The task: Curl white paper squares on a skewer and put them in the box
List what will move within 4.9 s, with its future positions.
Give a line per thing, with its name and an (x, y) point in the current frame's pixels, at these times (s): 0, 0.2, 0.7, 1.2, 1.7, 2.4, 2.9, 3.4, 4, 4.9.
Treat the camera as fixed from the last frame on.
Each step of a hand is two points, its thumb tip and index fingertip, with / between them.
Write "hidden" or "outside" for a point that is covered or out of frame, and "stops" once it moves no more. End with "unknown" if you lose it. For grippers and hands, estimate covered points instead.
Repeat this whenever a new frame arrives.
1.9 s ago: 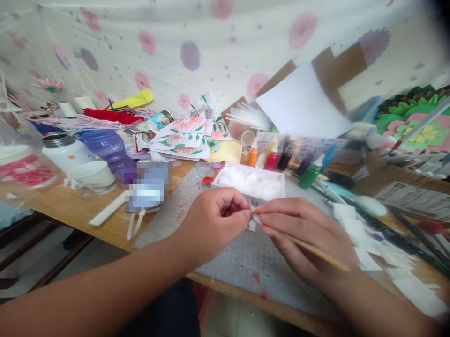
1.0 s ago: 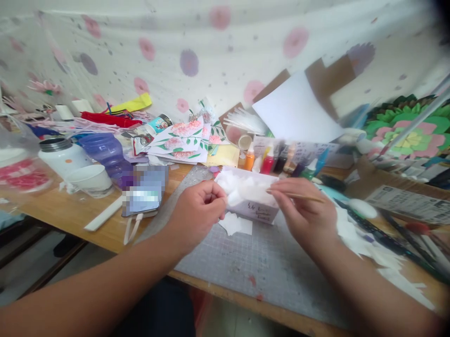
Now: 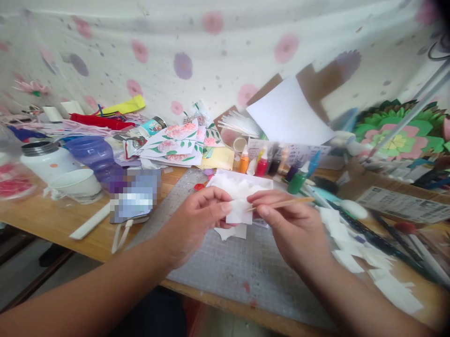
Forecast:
wooden skewer: (281, 204) (282, 208) (285, 221) (286, 226) (286, 226) (286, 228) (287, 228) (289, 226) (288, 235) (290, 233)
white paper square: (239, 212) (236, 215) (230, 218) (232, 220) stops
left hand: (235, 206)/(232, 208) (243, 215)/(240, 214) (242, 215)/(237, 225) (244, 218)/(239, 226) stops
right hand: (257, 209)/(257, 213) (258, 213)/(256, 214) (267, 225)/(264, 218) (264, 226)/(256, 222) (265, 227)/(258, 221) (262, 230)/(259, 222) (261, 231)/(258, 223) (263, 228)/(261, 218) (260, 234)/(251, 227) (260, 233)/(253, 226)

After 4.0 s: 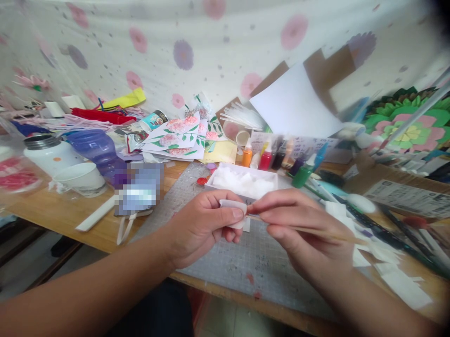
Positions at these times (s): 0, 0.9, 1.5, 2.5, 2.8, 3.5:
wooden skewer: (297, 227) (298, 226) (298, 223) (297, 196) (296, 181) hidden
white paper square: (236, 213) (236, 215) (239, 219) (239, 189) (225, 174) hidden
left hand: (249, 212)/(242, 219) (250, 214)/(244, 220) (256, 219)/(244, 222) (231, 196)/(227, 204) (217, 176)/(216, 184) (220, 183)/(228, 177)
right hand: (266, 227)/(258, 220) (266, 226)/(259, 218) (263, 221)/(258, 216) (270, 193)/(265, 194) (275, 174)/(272, 179) (289, 167)/(288, 161)

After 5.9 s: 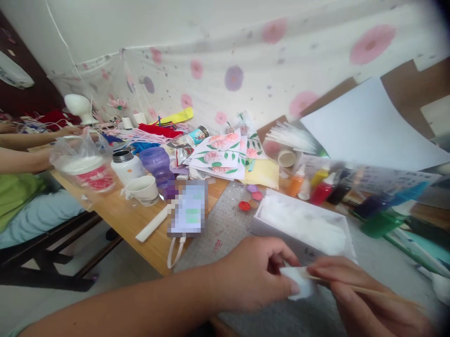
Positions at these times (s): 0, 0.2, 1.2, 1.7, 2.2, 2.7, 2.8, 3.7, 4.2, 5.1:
wooden skewer: (362, 291) (365, 295) (417, 322) outside outside outside outside outside (422, 334) (420, 321)
white paper square: (297, 282) (304, 281) (315, 294) (317, 297) (314, 297) (314, 297) (314, 296) (309, 293) (318, 278) (314, 284)
left hand: (304, 299)/(298, 274) (299, 285)/(293, 279) (327, 294)/(312, 291) (328, 293)/(316, 296) (322, 291)/(315, 297) (328, 294)/(314, 297) (328, 294)/(313, 294) (324, 290)/(306, 278) (323, 287)/(302, 290) (321, 284)/(303, 285)
right hand: (324, 291)/(318, 280) (338, 292)/(321, 289) (363, 304)/(364, 298) (383, 321)/(368, 311) (388, 326)/(368, 314) (387, 325)/(368, 314) (387, 325)/(368, 314) (372, 318)/(356, 316) (364, 306)/(350, 300) (371, 306)/(376, 308)

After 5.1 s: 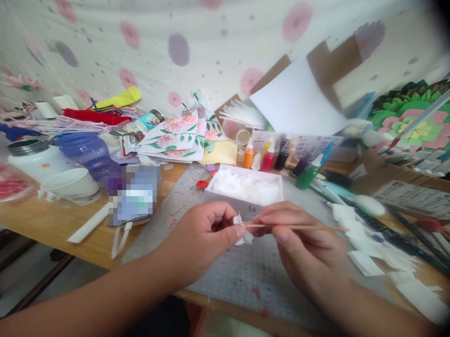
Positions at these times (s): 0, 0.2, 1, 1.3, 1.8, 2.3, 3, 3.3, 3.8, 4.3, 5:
wooden skewer: (294, 227) (295, 228) (295, 230) (295, 230) (295, 232) (295, 232) (298, 221) (310, 182) (290, 238) (296, 182) (301, 225)
white paper square: (240, 229) (241, 229) (241, 231) (241, 231) (242, 230) (242, 231) (245, 223) (239, 213) (239, 213) (230, 213) (238, 219)
left hand: (248, 228)/(237, 235) (248, 228)/(239, 236) (249, 230)/(239, 236) (250, 232)/(241, 238) (249, 229)/(242, 239) (248, 228)/(241, 239) (244, 221)/(240, 233) (233, 214)/(230, 223) (243, 207)/(236, 220) (238, 216)/(219, 225) (245, 222)/(232, 217)
right hand: (273, 231)/(266, 227) (270, 232)/(263, 226) (272, 230)/(260, 230) (271, 229)/(259, 230) (269, 232)/(258, 228) (271, 231)/(258, 230) (271, 221)/(261, 222) (290, 180)/(283, 182) (263, 235)/(249, 231) (278, 181)/(274, 183) (272, 225)/(263, 221)

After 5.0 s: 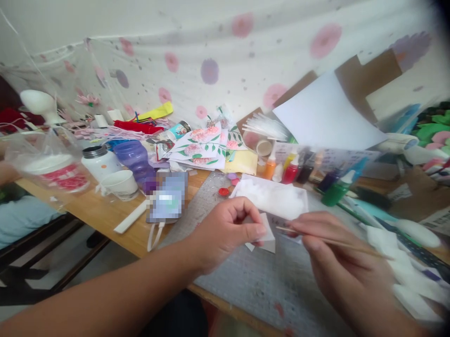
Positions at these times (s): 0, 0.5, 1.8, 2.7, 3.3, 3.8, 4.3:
wooden skewer: (332, 242) (330, 244) (328, 246) (314, 243) (320, 195) (329, 227) (312, 239)
white paper square: (265, 228) (259, 231) (261, 236) (268, 224) (249, 191) hidden hidden
white paper square: (252, 240) (252, 240) (252, 240) (252, 240) (252, 240) (251, 236) (256, 227)
left hand: (272, 232)/(258, 226) (273, 234)/(261, 219) (276, 241)/(259, 226) (266, 231)/(261, 237) (246, 199)/(247, 199) (248, 237)/(248, 227) (253, 227)/(245, 231)
right hand: (299, 238)/(291, 233) (300, 244)/(297, 238) (292, 242)/(287, 242) (286, 234)/(278, 234) (303, 193)/(298, 196) (302, 220)/(291, 215) (293, 235)/(281, 232)

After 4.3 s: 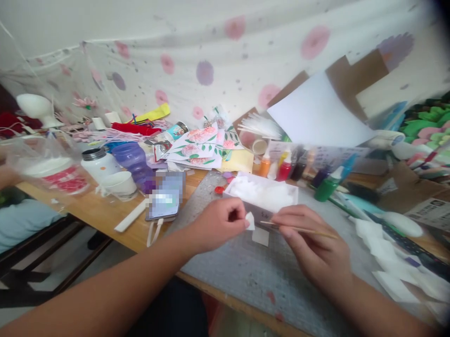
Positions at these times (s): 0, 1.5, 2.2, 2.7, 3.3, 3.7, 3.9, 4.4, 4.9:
wooden skewer: (300, 229) (309, 227) (306, 228) (318, 205) (316, 193) (302, 242) (303, 235) (306, 225) (306, 219)
white paper square: (250, 221) (259, 222) (263, 222) (255, 216) (257, 212) (259, 215) (260, 217) (259, 217) (262, 225)
left hand: (248, 221)/(241, 226) (253, 214)/(244, 207) (259, 221)/(253, 227) (251, 213)/(243, 220) (254, 209)/(247, 218) (258, 212)/(251, 221) (261, 211)/(255, 221) (263, 225)/(256, 220) (260, 221)/(251, 223)
right hand: (283, 227)/(272, 224) (285, 227)/(277, 227) (284, 227)/(277, 226) (297, 203)/(290, 204) (298, 194)/(293, 194) (278, 238)/(267, 233) (279, 231)/(269, 228) (287, 226)/(276, 225) (287, 222)/(280, 224)

